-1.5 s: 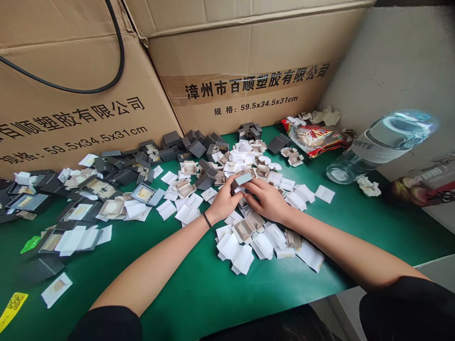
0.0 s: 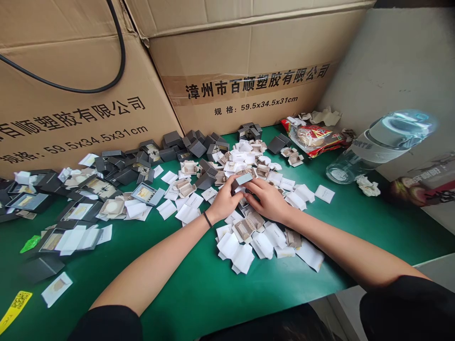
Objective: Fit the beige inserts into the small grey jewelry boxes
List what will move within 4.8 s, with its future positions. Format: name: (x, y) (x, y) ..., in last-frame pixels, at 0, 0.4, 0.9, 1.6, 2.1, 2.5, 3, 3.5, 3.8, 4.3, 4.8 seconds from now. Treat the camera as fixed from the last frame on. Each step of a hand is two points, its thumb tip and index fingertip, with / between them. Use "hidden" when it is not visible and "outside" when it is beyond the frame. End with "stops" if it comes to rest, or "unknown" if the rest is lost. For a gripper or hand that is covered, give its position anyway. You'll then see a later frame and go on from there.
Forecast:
small grey jewelry box: (242, 181) (243, 181) (243, 181) (243, 181) (243, 181) (243, 181) (241, 180) (237, 178) (235, 179) stops
left hand: (243, 192)/(245, 177) (243, 192)/(245, 177) (244, 192)/(245, 177) (243, 192)/(245, 178) (243, 192)/(245, 177) (244, 191)/(245, 177) (243, 187)/(244, 176) (239, 182)/(241, 176) stops
right hand: (247, 194)/(240, 188) (247, 195)/(240, 188) (247, 195)/(240, 189) (247, 194)/(241, 189) (247, 195)/(241, 189) (247, 194)/(240, 188) (247, 193)/(238, 185) (250, 193)/(241, 187) (244, 198)/(238, 194) (255, 184)/(250, 182) (257, 186)/(252, 183)

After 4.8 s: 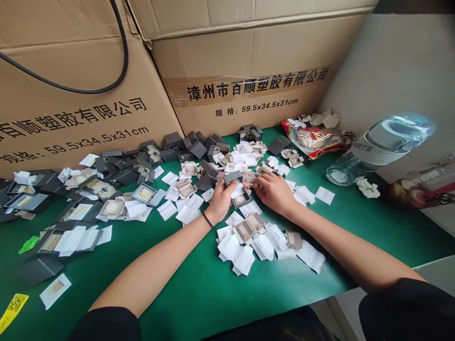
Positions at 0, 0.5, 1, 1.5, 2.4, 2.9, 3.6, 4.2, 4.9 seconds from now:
small white square insert card: (324, 195) (324, 195) (324, 195) (324, 195) (324, 195) (318, 201) (300, 178) (286, 171) (269, 179)
right hand: (257, 187)/(253, 184) (264, 175)/(261, 173) (266, 176)/(262, 174) (274, 176)/(274, 168) (301, 178)/(308, 179) (303, 193)/(299, 183) (300, 182)/(297, 175) (285, 172)/(283, 172) (256, 191)/(251, 188)

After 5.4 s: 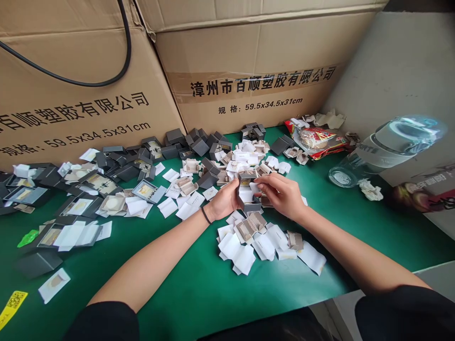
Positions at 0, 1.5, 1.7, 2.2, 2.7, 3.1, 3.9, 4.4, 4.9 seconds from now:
small white square insert card: (255, 188) (247, 194) (247, 194) (249, 190) (249, 189) (252, 190) hidden hidden hidden
left hand: (239, 178)/(253, 182) (244, 180)/(253, 183) (244, 180)/(253, 183) (249, 184)/(256, 183) (251, 187)/(256, 181) stops
right hand: (263, 185)/(256, 186) (256, 194)/(249, 192) (256, 193)/(249, 192) (261, 191)/(251, 186) stops

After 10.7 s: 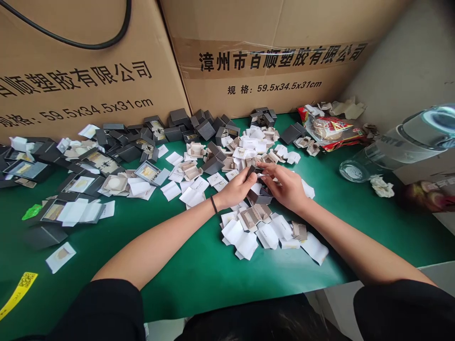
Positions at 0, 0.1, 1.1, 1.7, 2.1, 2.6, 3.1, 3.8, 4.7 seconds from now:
left hand: (259, 173)/(263, 167) (260, 173)/(264, 167) (260, 175)/(265, 169) (262, 177)/(265, 172) (262, 176)/(262, 177) stops

